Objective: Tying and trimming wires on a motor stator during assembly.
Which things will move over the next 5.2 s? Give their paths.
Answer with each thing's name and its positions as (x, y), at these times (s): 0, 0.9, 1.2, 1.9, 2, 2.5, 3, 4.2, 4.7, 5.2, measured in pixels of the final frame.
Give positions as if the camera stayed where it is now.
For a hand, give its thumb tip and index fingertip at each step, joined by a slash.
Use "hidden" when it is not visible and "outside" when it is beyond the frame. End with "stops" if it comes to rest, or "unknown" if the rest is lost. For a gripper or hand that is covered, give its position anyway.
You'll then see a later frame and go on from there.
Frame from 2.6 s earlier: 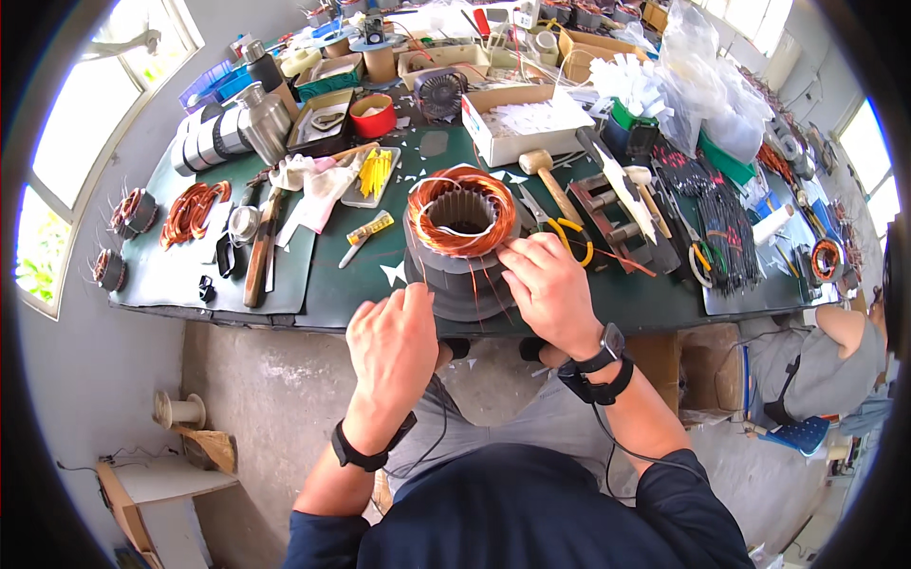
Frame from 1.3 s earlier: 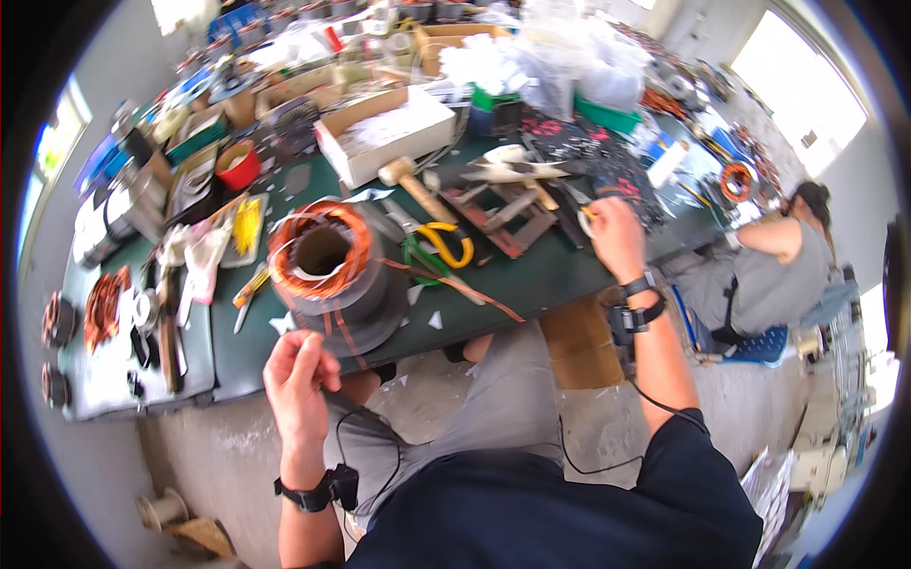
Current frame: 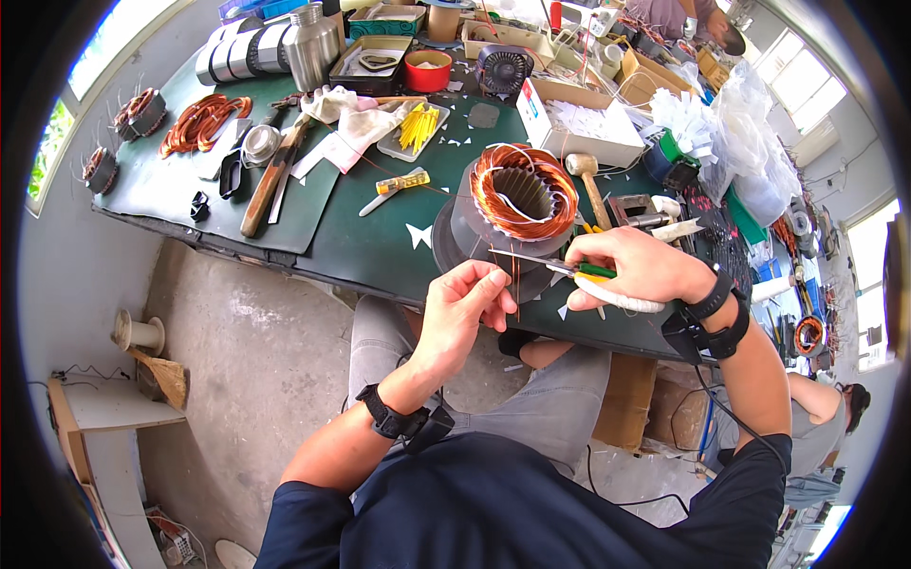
scissors with white-wrapped yellow and green handles: (576, 275) (580, 299) (666, 309) (656, 348) (644, 349) (586, 344) (575, 345) (548, 341) (543, 326) (540, 325)
left hand: (499, 271)/(508, 284) (470, 268)/(472, 276) (523, 102)/(511, 100) (550, 303)/(583, 294) (536, 309)/(569, 304) (480, 262)/(484, 253) (543, 310)/(555, 293) (468, 265)/(463, 266) (482, 268)/(478, 266) unknown
right hand: (569, 312)/(578, 274) (562, 337)/(568, 302) (622, 328)/(614, 314) (598, 355)/(596, 334) (592, 356)/(587, 339) (536, 360)/(542, 332) (525, 355)/(530, 334) (515, 355)/(516, 333) (510, 340)/(511, 322) (506, 338)/(508, 321)

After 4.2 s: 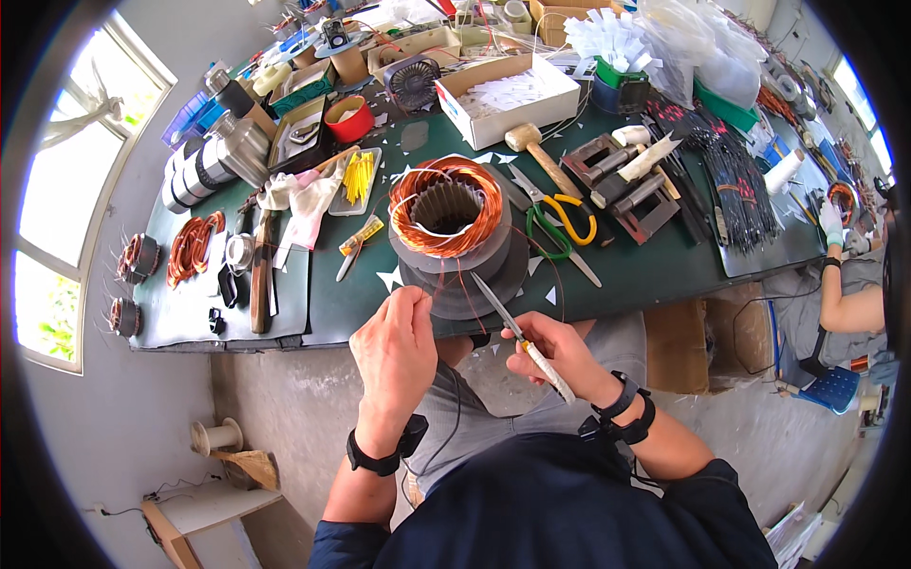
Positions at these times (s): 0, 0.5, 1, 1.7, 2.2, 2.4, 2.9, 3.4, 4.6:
scissors with white-wrapped yellow and green handles: (522, 343) (512, 330) (511, 329) (585, 364) (635, 343) (666, 270) (596, 271) (580, 253) (572, 266)
right hand: (506, 362)/(508, 337) (494, 350)/(497, 329) (490, 349)/(495, 329) (555, 391)/(561, 355) (607, 351)/(614, 321) (645, 269)/(652, 256) (610, 292)/(618, 262) (601, 279)/(603, 240) (494, 301)/(492, 264)

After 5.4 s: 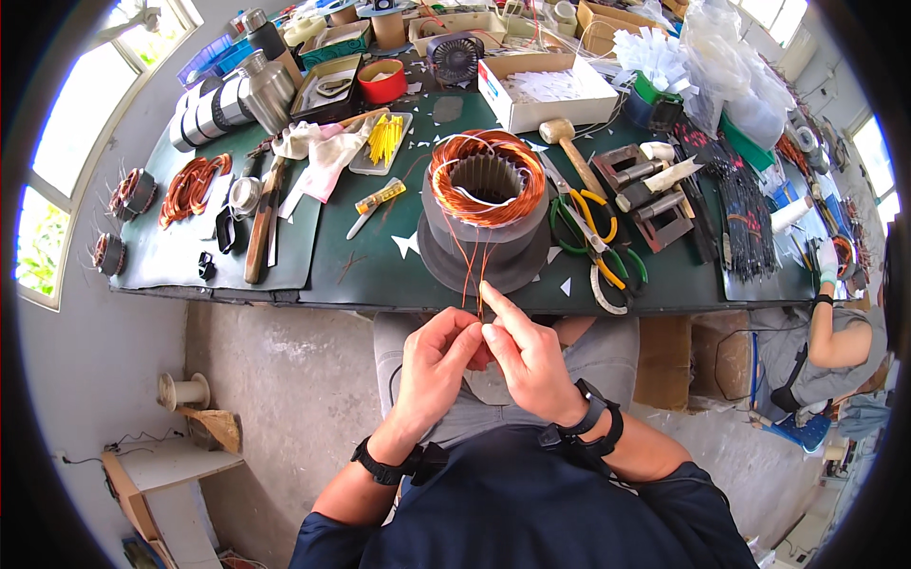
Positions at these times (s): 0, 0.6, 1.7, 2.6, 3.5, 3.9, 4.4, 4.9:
scissors with white-wrapped yellow and green handles: (599, 257) (599, 257) (599, 257) (600, 257) (561, 360) (550, 359) (592, 347) (605, 348)
left hand: (476, 324)/(483, 333) (488, 332)/(499, 332) (474, 337)/(470, 324) (488, 342)/(501, 347) (487, 351)/(501, 355) (487, 352)/(501, 358) (350, 267)/(345, 264) (345, 265)/(345, 260)
right hand: (488, 330)/(488, 282) (499, 278)/(485, 282) (481, 265)/(470, 281) (621, 292)/(617, 257) (559, 397)/(556, 348) (546, 393)/(547, 351) (582, 380)/(588, 346) (594, 374)/(605, 346)

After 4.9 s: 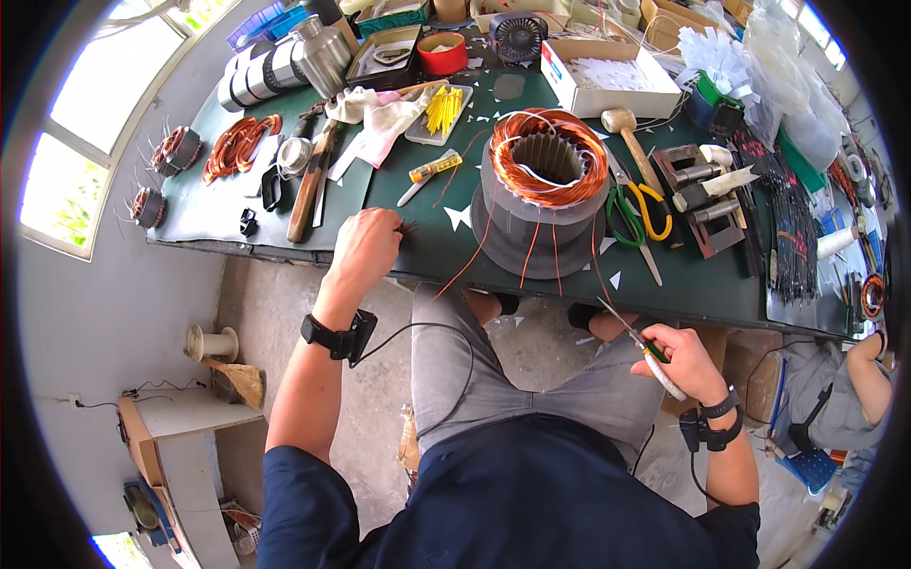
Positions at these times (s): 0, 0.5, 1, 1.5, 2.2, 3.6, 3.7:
scissors with white-wrapped yellow and green handles: (645, 349) (638, 353) (671, 359) (725, 326) (772, 293) (759, 227) (759, 227)
left hand: (393, 233)/(393, 227) (400, 226)/(397, 225) (369, 217)/(367, 210) (248, 135)/(243, 129) outside outside outside
right hand: (630, 373)/(645, 347) (623, 378)/(639, 350) (651, 377)/(667, 355) (703, 337)/(716, 322) (768, 297)/(769, 300) (754, 265)/(752, 237) (755, 289)/(753, 261)

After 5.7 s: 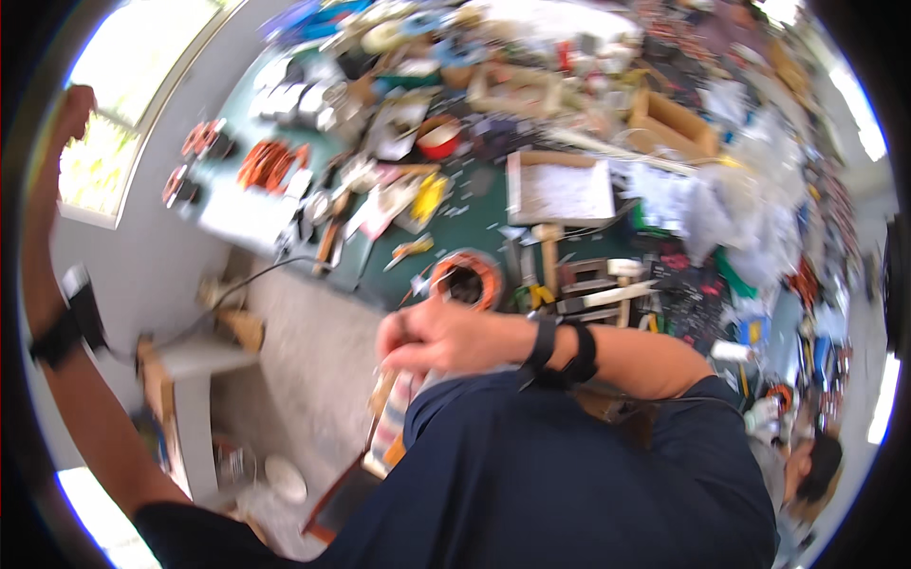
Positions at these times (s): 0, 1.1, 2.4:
left hand: (87, 119)/(88, 123) (690, 84)/(684, 79) (289, 298)/(288, 171)
right hand: (384, 365)/(391, 366) (660, 412)/(652, 400) (288, 199)/(253, 162)

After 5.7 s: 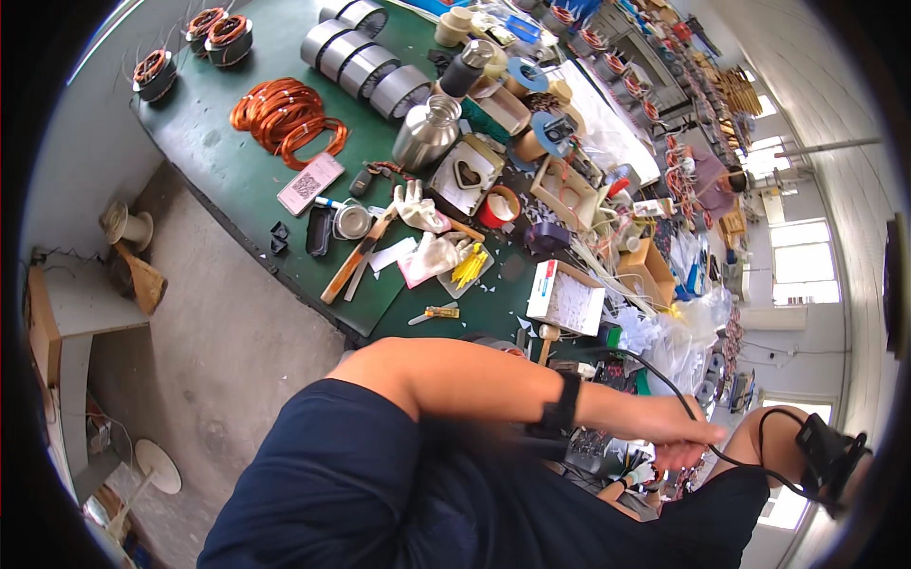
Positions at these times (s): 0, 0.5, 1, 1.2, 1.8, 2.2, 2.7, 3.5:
steel flask cap: (352, 220) (352, 220) (352, 220) (352, 219) (396, 175) (436, 206) (445, 94) (440, 92)
left hand: (723, 421)/(679, 465) (547, 402)/(536, 414) (295, 215)/(298, 218) (342, 248)/(347, 202) (384, 201)/(383, 178) (416, 240)/(445, 224) (348, 341)/(380, 336) (270, 257)/(269, 254)

